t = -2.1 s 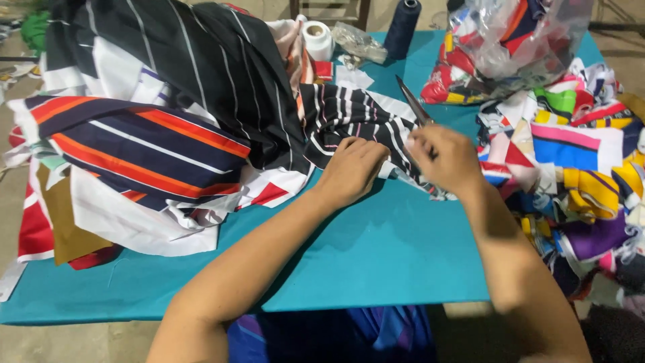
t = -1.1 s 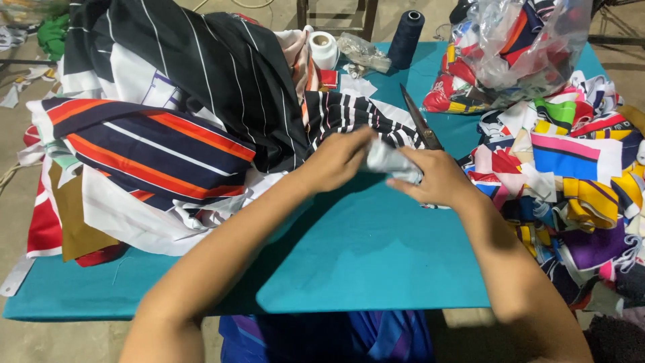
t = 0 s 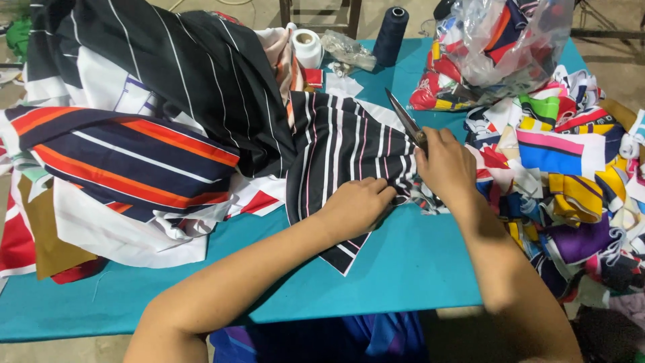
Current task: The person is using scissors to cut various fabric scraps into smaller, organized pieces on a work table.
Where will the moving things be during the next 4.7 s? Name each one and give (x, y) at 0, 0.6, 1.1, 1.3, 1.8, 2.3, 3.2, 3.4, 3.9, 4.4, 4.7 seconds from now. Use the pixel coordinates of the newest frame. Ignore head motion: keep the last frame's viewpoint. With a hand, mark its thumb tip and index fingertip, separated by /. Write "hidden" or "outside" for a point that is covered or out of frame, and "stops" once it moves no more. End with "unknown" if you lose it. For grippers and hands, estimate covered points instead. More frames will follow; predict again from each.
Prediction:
large dark scissors with cloth-wrapped handle: (418, 137) (438, 131) (445, 117) (449, 107) (413, 124) (401, 134) (391, 138) stops
small black fabric piece with white and pink stripes: (353, 161) (370, 181) (380, 188) (386, 184) (383, 172) (362, 190) (340, 189) stops
left hand: (387, 211)/(388, 199) (404, 219)/(404, 217) (390, 133)/(393, 120) (390, 113)/(394, 99) (370, 237)/(384, 204) (399, 285)/(405, 243) (380, 272)/(416, 260) (375, 273)/(417, 261) (369, 299)/(406, 262) (377, 277)/(401, 269) (372, 271)/(398, 270)
right hand: (418, 153)/(426, 131) (438, 144)/(445, 129) (442, 133)/(450, 115) (444, 125)/(454, 107) (412, 136)/(416, 118) (406, 143)/(406, 127) (300, 121)/(296, 106) (297, 109)/(295, 99) (289, 127)/(287, 113) (279, 142)/(268, 130) (280, 142)/(267, 130)

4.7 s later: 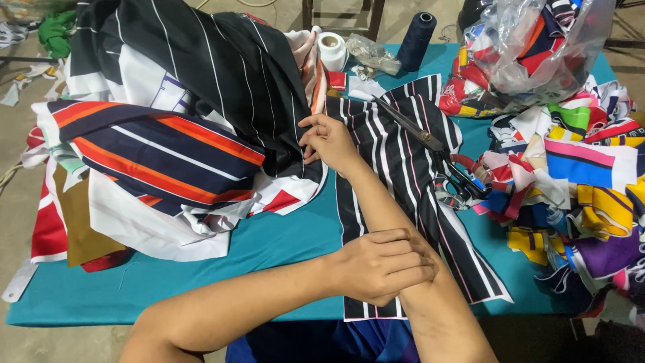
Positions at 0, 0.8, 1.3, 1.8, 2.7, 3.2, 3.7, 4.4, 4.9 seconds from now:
small black fabric piece with white and pink stripes: (411, 190) (411, 190) (411, 190) (411, 190) (401, 205) (410, 201) (419, 201) (412, 200) (404, 200)
left hand: (406, 270)/(432, 271) (402, 261)/(429, 266) (395, 284)/(436, 258) (425, 272)/(426, 255) (390, 225)/(395, 206) (388, 275)/(404, 202) (374, 285)/(404, 205) (370, 293)/(396, 215) (386, 214)/(378, 205)
right hand: (309, 140)/(297, 127) (309, 135)/(298, 125) (314, 126)/(310, 114) (315, 124)/(311, 113) (397, 127)/(403, 105) (435, 213)/(425, 196) (462, 252)/(465, 213) (460, 158)/(465, 172) (457, 180)/(461, 158)

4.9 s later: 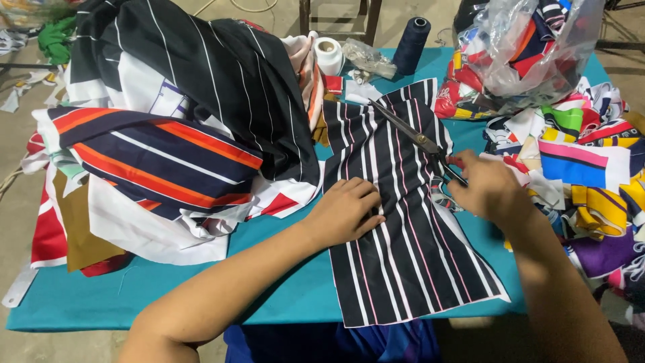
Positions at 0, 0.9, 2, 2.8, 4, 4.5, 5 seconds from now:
large dark scissors with cloth-wrapped handle: (426, 143) (426, 137) (365, 158) (429, 124) (487, 114) (458, 100) (424, 107)
small black fabric piece with white and pink stripes: (399, 204) (400, 205) (407, 181) (393, 202) (403, 188) (400, 194) (378, 172)
left hand: (382, 218)/(375, 209) (384, 214)/(379, 200) (376, 175)/(365, 169) (377, 187)/(364, 178) (385, 106)/(380, 101) (378, 129)/(384, 117) (350, 127)/(337, 100)
right hand: (453, 183)/(458, 161) (449, 187)/(458, 141) (354, 238)/(349, 170) (406, 167)/(438, 137) (453, 151)/(495, 120) (432, 145)/(463, 102) (401, 145)/(425, 110)

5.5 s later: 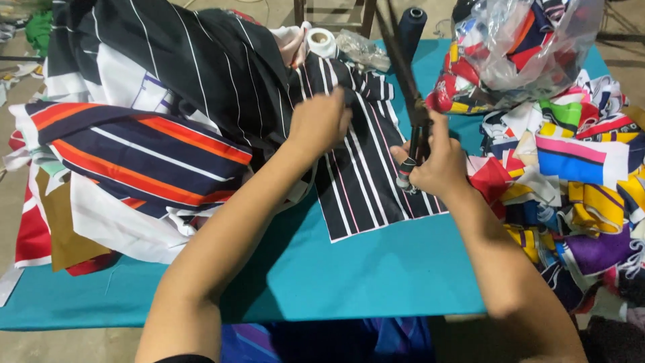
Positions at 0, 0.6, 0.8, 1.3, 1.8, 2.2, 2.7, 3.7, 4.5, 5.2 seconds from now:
large dark scissors with cloth-wrapped handle: (417, 111) (408, 105) (413, 106) (413, 102) (409, 111) (404, 111) (419, 104) (415, 106) (426, 117) (389, 214)
small black fabric piece with white and pink stripes: (365, 151) (353, 125) (352, 122) (350, 121) (351, 123) (352, 119) (353, 117) (353, 110) stops
left hand: (350, 117)/(342, 107) (337, 160)/(320, 150) (335, 150)/(329, 145) (367, 176)/(375, 155) (354, 163)/(371, 149) (331, 147)/(351, 138) (343, 157)/(360, 142) (343, 156)/(372, 153) (347, 137)/(355, 117) (341, 134)/(336, 103)
right hand: (392, 150)/(421, 114) (394, 146)/(416, 111) (394, 143)/(421, 110) (403, 143)/(428, 111) (389, 152)/(414, 116) (416, 164)/(421, 117) (407, 147)/(434, 111) (388, 152)/(407, 117) (403, 159)/(414, 110) (427, 278)/(385, 229)

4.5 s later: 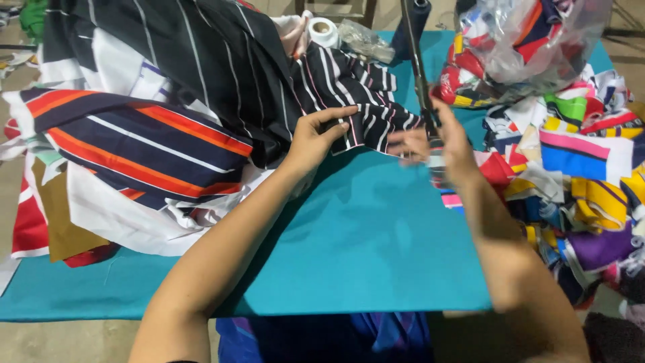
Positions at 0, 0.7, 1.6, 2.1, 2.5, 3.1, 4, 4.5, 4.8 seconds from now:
large dark scissors with cloth-wrapped handle: (428, 109) (390, 207) (369, 192) (367, 189) stops
left hand: (348, 129)/(356, 108) (342, 125)/(337, 94) (345, 148)/(348, 101) (345, 148)/(349, 101) (345, 148)/(349, 101) (348, 156)/(354, 101) (347, 138)/(350, 101) (347, 154)/(351, 101) (347, 155)/(352, 101)
right hand: (405, 151)/(417, 101) (426, 270)/(385, 222) (376, 229)/(360, 206) (368, 228)/(357, 208) (365, 230)/(356, 210) (367, 230)/(359, 212) (363, 236)/(357, 215) (365, 230)/(357, 213) (361, 236)/(354, 212)

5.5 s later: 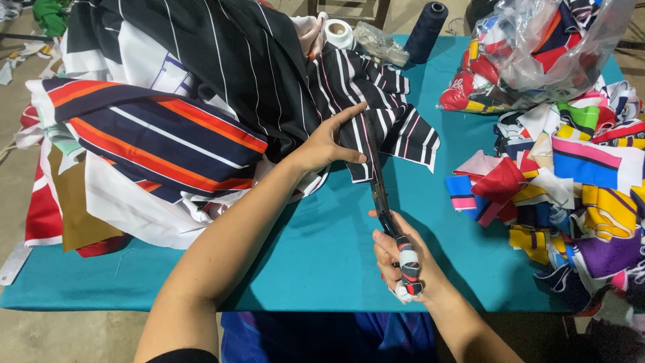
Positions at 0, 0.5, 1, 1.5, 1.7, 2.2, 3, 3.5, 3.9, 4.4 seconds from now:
large dark scissors with cloth-wrapped handle: (379, 195) (381, 197) (431, 232) (436, 109) (407, 82) (436, 76) (423, 83) (434, 79) (443, 73) (399, 91)
small black fabric piece with white and pink stripes: (373, 103) (373, 103) (368, 108) (369, 111) (361, 107) (364, 111) (370, 111) (367, 115) (376, 88) (361, 100)
left hand: (363, 161)/(367, 104) (365, 165)/(366, 103) (340, 108)/(352, 98) (339, 118)/(350, 97) (335, 117)/(345, 96) (348, 132)/(350, 92) (343, 64)/(336, 61) (360, 72)/(345, 73) (353, 49)/(351, 18) (350, 161)/(343, 150)
right hand: (376, 233)/(368, 215) (374, 233)/(368, 214) (432, 286)/(439, 234) (400, 165)/(433, 122) (381, 126)/(416, 93) (419, 120)/(447, 84) (423, 133)/(437, 86) (428, 131)/(447, 83) (424, 115)/(454, 79) (390, 125)/(411, 85)

